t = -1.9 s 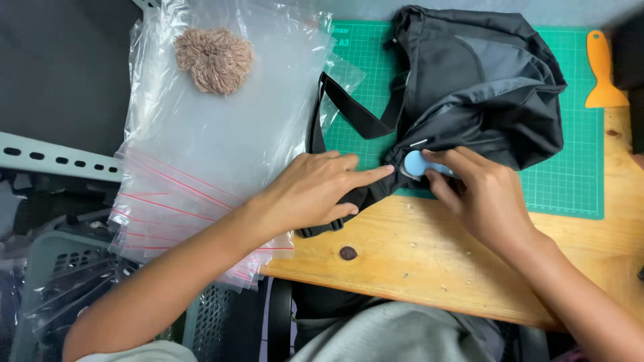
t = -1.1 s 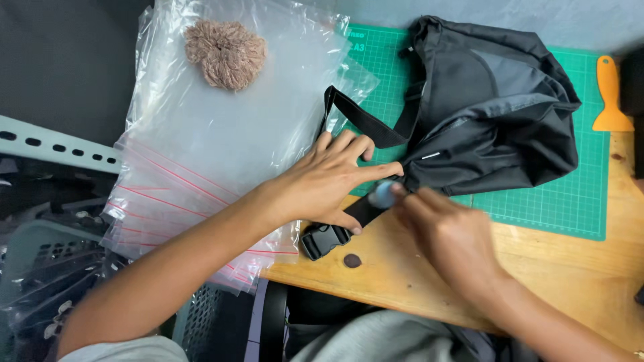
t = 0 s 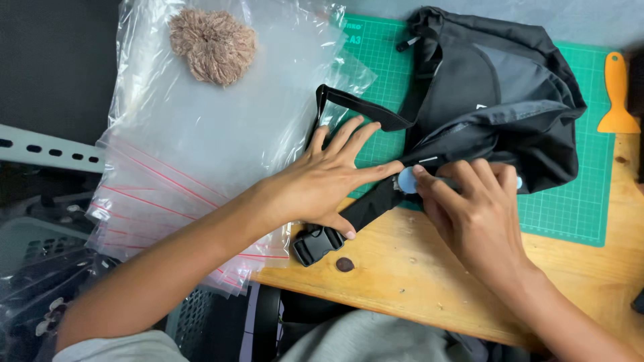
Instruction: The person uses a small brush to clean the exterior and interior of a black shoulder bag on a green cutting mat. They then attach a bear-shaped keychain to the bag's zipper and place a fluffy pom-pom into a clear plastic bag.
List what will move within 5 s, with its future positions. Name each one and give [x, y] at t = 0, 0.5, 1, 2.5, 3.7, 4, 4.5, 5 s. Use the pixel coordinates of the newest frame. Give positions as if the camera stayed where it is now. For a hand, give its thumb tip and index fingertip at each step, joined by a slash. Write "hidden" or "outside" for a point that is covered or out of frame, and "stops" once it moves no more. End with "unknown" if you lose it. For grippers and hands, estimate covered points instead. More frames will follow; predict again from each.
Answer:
small light blue brush: [419, 180] [401, 188] [393, 193] [399, 185] [372, 214] [391, 190] [418, 181] [510, 162]
left hand: [349, 238]/[402, 164] [346, 239]/[400, 164] [342, 239]/[404, 166] [342, 250]/[415, 153] [344, 257]/[421, 149] stops
right hand: [419, 181]/[419, 179] [414, 196]/[399, 174] [398, 207]/[398, 193] [407, 200]/[404, 179] [381, 236]/[373, 209] [398, 205]/[394, 185] [419, 190]/[422, 183] [521, 170]/[528, 183]

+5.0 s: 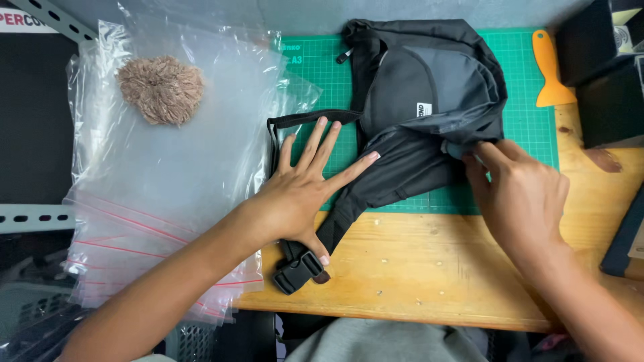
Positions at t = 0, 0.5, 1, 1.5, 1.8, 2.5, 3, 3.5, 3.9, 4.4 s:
black shoulder bag: [425, 107] [430, 108] [434, 104] [435, 107] [433, 105] [446, 109] [440, 105] [470, 116] [489, 120] [478, 111]
small light blue brush: [461, 150] [446, 156] [406, 170] [435, 156] [352, 222] [416, 176] [505, 143] [548, 121] [570, 122] [517, 169]
left hand: [323, 270]/[372, 155] [321, 271]/[377, 158] [321, 275]/[387, 159] [342, 241]/[346, 168] [331, 237]/[325, 235] [373, 217]/[377, 195] [431, 177]/[421, 165] [434, 181]/[428, 174] [429, 188]/[427, 183] [399, 162]/[393, 158]
right hand: [472, 156]/[481, 167] [450, 173]/[459, 168] [408, 183]/[406, 163] [438, 164]/[438, 146] [370, 230]/[361, 225] [419, 182]/[414, 167] [493, 150]/[500, 131] [521, 129]/[526, 141] [544, 119]/[556, 134] [499, 154]/[515, 140]

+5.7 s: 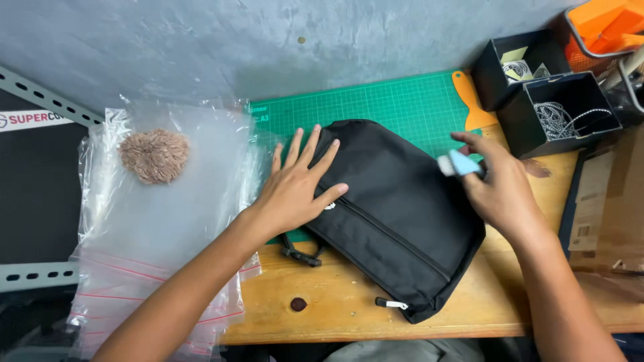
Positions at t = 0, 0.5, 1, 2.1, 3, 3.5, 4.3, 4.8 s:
black shoulder bag: [394, 216] [379, 166] [353, 174] [337, 185] [339, 192] [338, 191] [372, 169] [388, 169]
small light blue brush: [460, 164] [451, 154] [416, 200] [424, 106] [416, 134] [437, 158] [426, 127] [327, 173]
left hand: [344, 188]/[338, 141] [363, 163]/[352, 140] [306, 198]/[350, 163] [371, 236]/[373, 207] [385, 226]/[389, 179] [386, 225]/[394, 176] [396, 181]/[394, 181] [292, 165]/[288, 153]
right hand: [470, 172]/[451, 136] [444, 168]/[456, 161] [432, 201]/[412, 202] [426, 110]/[432, 101] [414, 144]/[416, 130] [439, 158]/[433, 153] [432, 127]/[432, 119] [332, 178]/[320, 165]

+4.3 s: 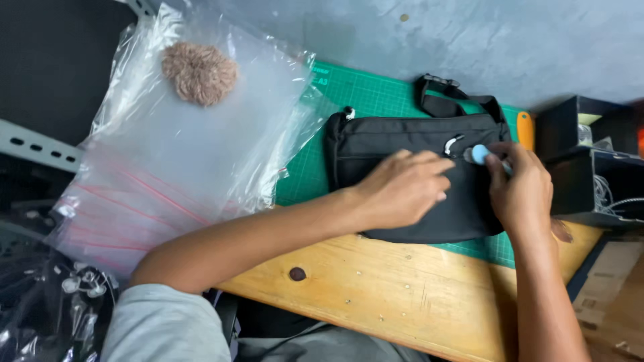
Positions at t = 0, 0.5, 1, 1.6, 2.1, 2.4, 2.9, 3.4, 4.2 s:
black shoulder bag: [421, 176] [436, 182] [425, 177] [435, 177] [431, 174] [430, 178] [427, 180] [435, 181] [444, 180]
small light blue brush: [483, 156] [386, 163] [348, 176] [331, 137] [334, 140] [331, 146] [320, 145] [330, 148] [362, 131]
left hand: [441, 196]/[437, 195] [343, 140]/[342, 127] [341, 133]/[337, 132] [336, 125]/[330, 134] [331, 123]/[318, 137] [335, 129]/[331, 137] [333, 131]/[327, 139] [333, 134]/[331, 143] [331, 153]/[338, 141]
right hand: [490, 159]/[493, 151] [389, 169]/[382, 152] [346, 184]/[343, 172] [338, 144]/[339, 139] [337, 149]/[335, 139] [337, 149]/[338, 144] [328, 145]/[328, 144] [333, 150]/[337, 145] [361, 138]/[362, 126]

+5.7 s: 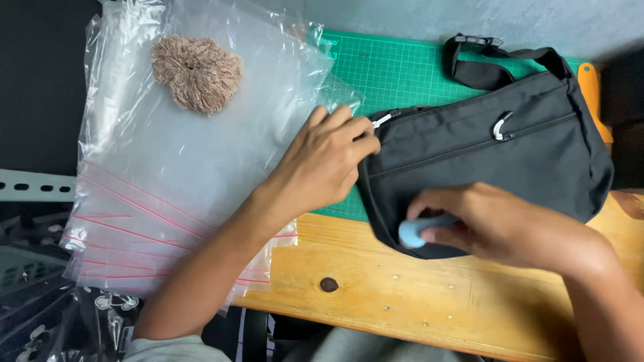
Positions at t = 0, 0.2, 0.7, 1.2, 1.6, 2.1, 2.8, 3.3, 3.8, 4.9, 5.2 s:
small light blue brush: [421, 229] [419, 183] [419, 178] [380, 182] [402, 233] [428, 175] [430, 169] [416, 247] [501, 211] [411, 218] [462, 153]
left hand: [345, 154]/[368, 153] [376, 235]/[396, 219] [375, 228]/[359, 219] [348, 220]/[366, 214] [340, 209]/[364, 210] [383, 238]/[376, 237] [389, 235]/[390, 212] [371, 238]/[379, 218] [382, 217]/[367, 218] [396, 245]/[382, 230] [365, 169]/[353, 156]
right hand: [424, 234]/[415, 227] [405, 214]/[419, 170] [414, 186]/[423, 166] [380, 194]/[368, 164] [402, 250]/[388, 224] [421, 191]/[426, 164] [442, 173]/[430, 135] [422, 255]/[424, 255] [512, 216]/[510, 218] [433, 228]/[421, 234] [476, 164]/[475, 168]

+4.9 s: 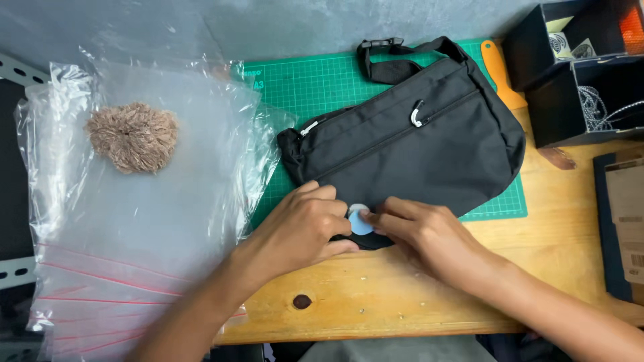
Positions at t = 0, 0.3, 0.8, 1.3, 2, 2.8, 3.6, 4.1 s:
black shoulder bag: [408, 151] [410, 155] [406, 152] [396, 155] [399, 149] [395, 144] [406, 146] [501, 104]
small light blue brush: [362, 220] [396, 149] [336, 121] [466, 74] [439, 173] [373, 227] [350, 229] hidden
left hand: [355, 248]/[339, 238] [311, 184]/[297, 175] [301, 181]/[305, 160] [302, 182]/[304, 171] [370, 243]/[355, 230] [349, 196]/[346, 200] [283, 140]/[300, 166] [231, 135]/[232, 94]
right hand: [384, 225]/[375, 233] [410, 155]/[410, 159] [347, 129]/[343, 124] [476, 88]/[472, 74] [450, 184]/[437, 167] [402, 237]/[387, 221] [351, 238]/[363, 224] [601, 151]/[631, 95]

